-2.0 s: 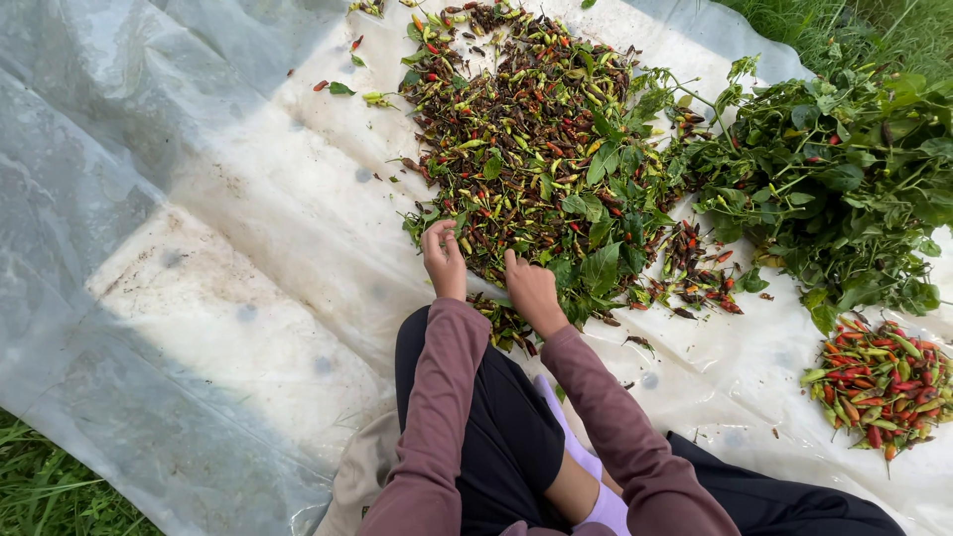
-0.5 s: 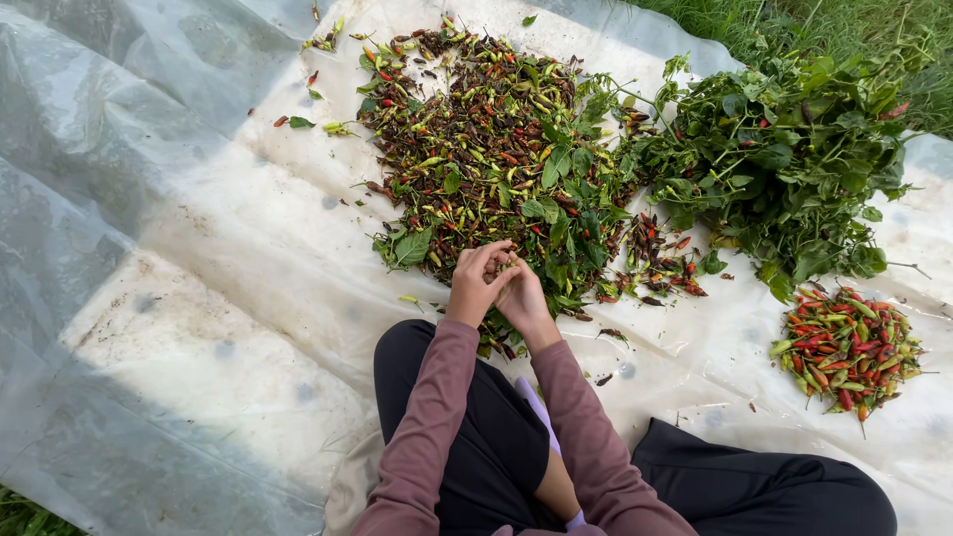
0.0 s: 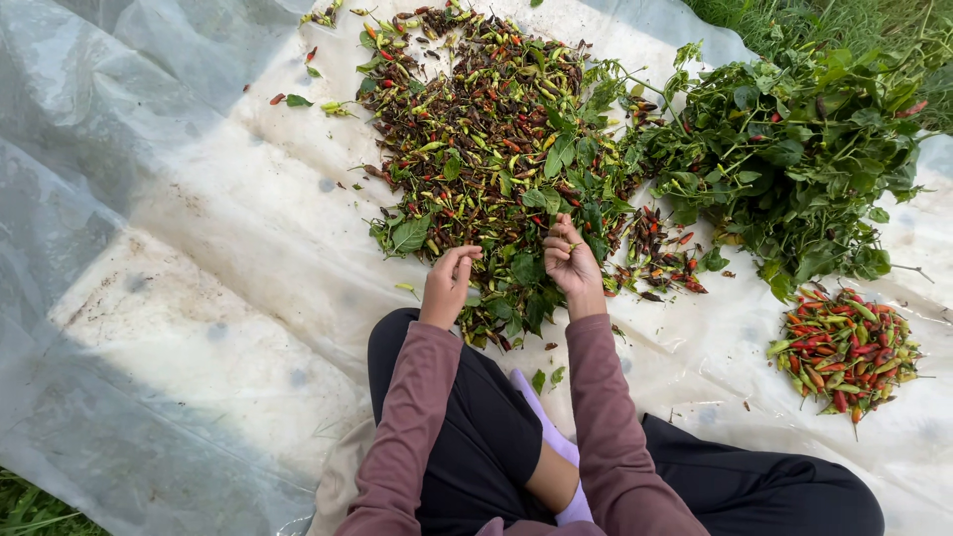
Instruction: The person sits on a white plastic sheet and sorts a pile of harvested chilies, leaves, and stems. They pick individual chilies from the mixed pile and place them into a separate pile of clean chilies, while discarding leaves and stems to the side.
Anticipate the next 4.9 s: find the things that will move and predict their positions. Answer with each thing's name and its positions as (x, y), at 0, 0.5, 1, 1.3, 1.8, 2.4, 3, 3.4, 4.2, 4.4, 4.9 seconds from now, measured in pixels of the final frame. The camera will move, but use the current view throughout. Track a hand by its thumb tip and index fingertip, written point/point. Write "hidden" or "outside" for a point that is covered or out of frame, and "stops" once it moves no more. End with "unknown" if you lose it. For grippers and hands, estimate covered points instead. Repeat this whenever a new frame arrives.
handful of green chilies: (570, 250) (583, 269) (569, 286) (557, 290) (556, 273) (604, 275) (560, 256) (577, 264) (576, 267) (571, 266) (553, 268)
left hand: (467, 256)/(482, 250) (478, 284)/(485, 284) (490, 286)/(488, 277) (485, 261)/(483, 257) (506, 270)/(522, 258) (540, 239)/(539, 241) (559, 253)/(555, 247) (498, 250)/(512, 245) (502, 260)/(506, 237) (484, 252)/(486, 240) (498, 257)/(497, 252)
right hand: (567, 217)/(559, 217) (577, 230)/(568, 237) (559, 253)/(555, 254) (545, 261)/(542, 262) (562, 248)/(550, 248) (606, 242)/(596, 239) (570, 239)/(559, 238) (598, 239)/(582, 235) (558, 251)/(552, 255) (554, 248)/(546, 254) (534, 257)/(531, 254)

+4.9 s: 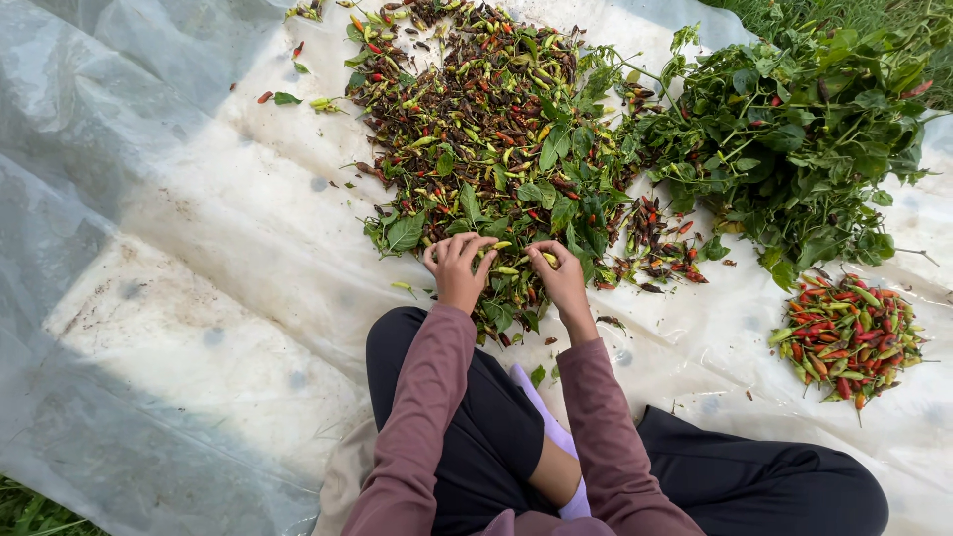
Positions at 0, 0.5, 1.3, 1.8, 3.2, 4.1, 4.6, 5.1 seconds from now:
handful of green chilies: (549, 261) (560, 276) (544, 268) (559, 278) (531, 269) (562, 270) (540, 275) (542, 270)
left hand: (494, 251)/(492, 246) (503, 269)/(503, 256) (528, 262)/(527, 256) (479, 243)/(465, 249) (516, 277)/(532, 272) (511, 258)/(510, 254) (502, 261)/(506, 261) (526, 276)/(524, 275)
right hand: (531, 250)/(527, 248) (570, 242)/(560, 255) (546, 243)/(542, 258) (556, 252)/(554, 250) (546, 237)/(526, 244) (577, 237)/(562, 240) (556, 239)/(541, 248) (572, 239)/(544, 246)

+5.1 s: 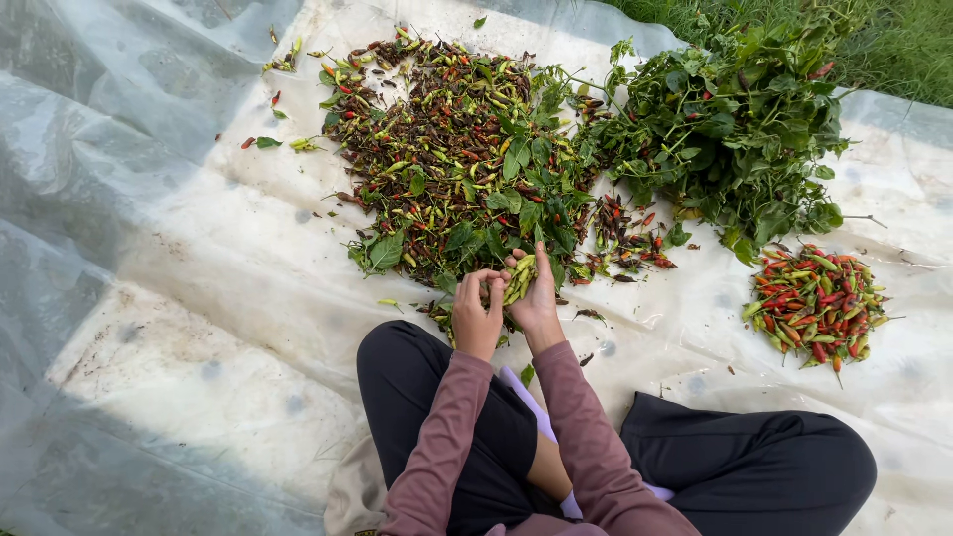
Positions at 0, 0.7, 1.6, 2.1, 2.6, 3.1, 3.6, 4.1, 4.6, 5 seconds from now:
handful of green chilies: (520, 278) (637, 274) (853, 271) (826, 261) stops
left hand: (498, 279)/(496, 279) (573, 291)/(585, 290) (762, 366)/(774, 362) (663, 349)/(672, 344) (525, 341)/(555, 320) (464, 279)/(481, 264) (446, 272)/(441, 249) (422, 280)/(408, 271) (431, 270)/(431, 272) (433, 266)/(427, 268)
right hand: (540, 243)/(515, 252) (664, 249)/(646, 250) (853, 269)/(897, 268) (862, 274)/(885, 259) (653, 284)/(657, 300) (521, 264)/(552, 242) (541, 273)/(555, 275) (473, 355)/(451, 352) (481, 325)/(477, 315) (458, 347)/(458, 339)

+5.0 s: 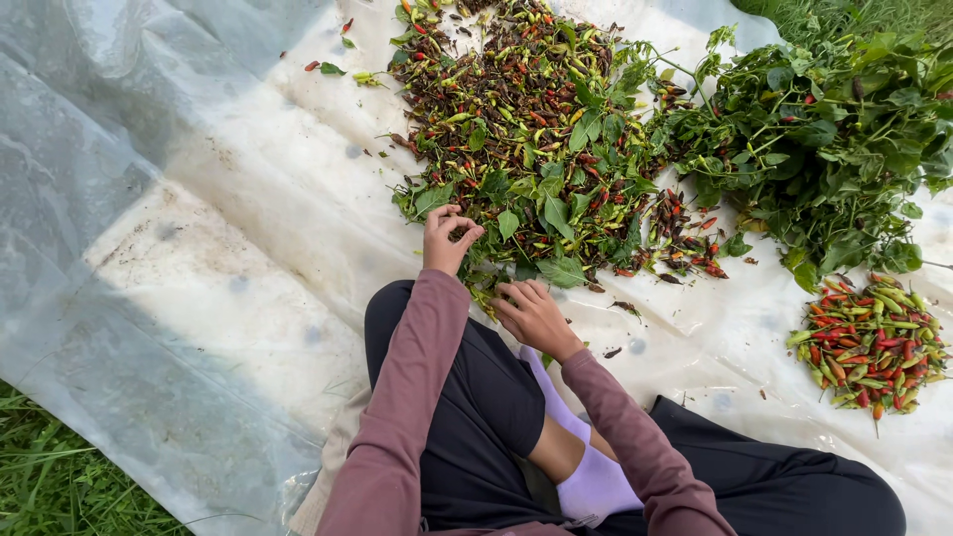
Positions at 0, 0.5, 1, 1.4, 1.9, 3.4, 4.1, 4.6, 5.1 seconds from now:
left hand: (480, 225)/(473, 227) (467, 245)/(454, 219) (454, 239)/(454, 239) (493, 236)/(498, 236) (461, 221)/(470, 218) (488, 224)/(491, 204) (504, 200)/(507, 189) (529, 161)/(533, 120) (508, 129)/(525, 52)
right hand: (492, 312)/(494, 303) (522, 298)/(519, 285) (500, 305)/(491, 304) (549, 251)/(551, 243) (563, 147)/(564, 127) (563, 191)/(559, 187) (589, 179)/(585, 174) (562, 149)/(542, 80) (547, 136)/(526, 49)

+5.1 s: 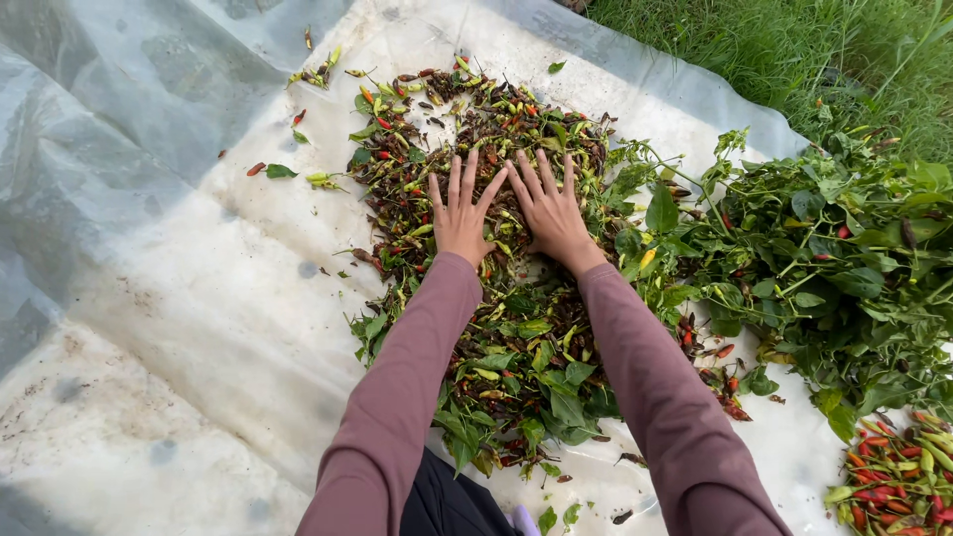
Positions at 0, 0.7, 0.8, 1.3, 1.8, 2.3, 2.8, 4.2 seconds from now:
left hand: (487, 242)/(504, 168) (464, 250)/(465, 216) (463, 265)/(465, 234) (486, 283)/(484, 247) (430, 325)/(432, 303) (472, 295)/(463, 263) (410, 304)/(398, 280) (377, 289)/(382, 276)
right hand: (532, 251)/(504, 164) (544, 260)/(522, 211) (548, 276)/(526, 232) (519, 298)/(501, 250) (584, 323)/(554, 309) (547, 244)/(540, 237) (515, 222)/(517, 223) (503, 225)/(504, 212)

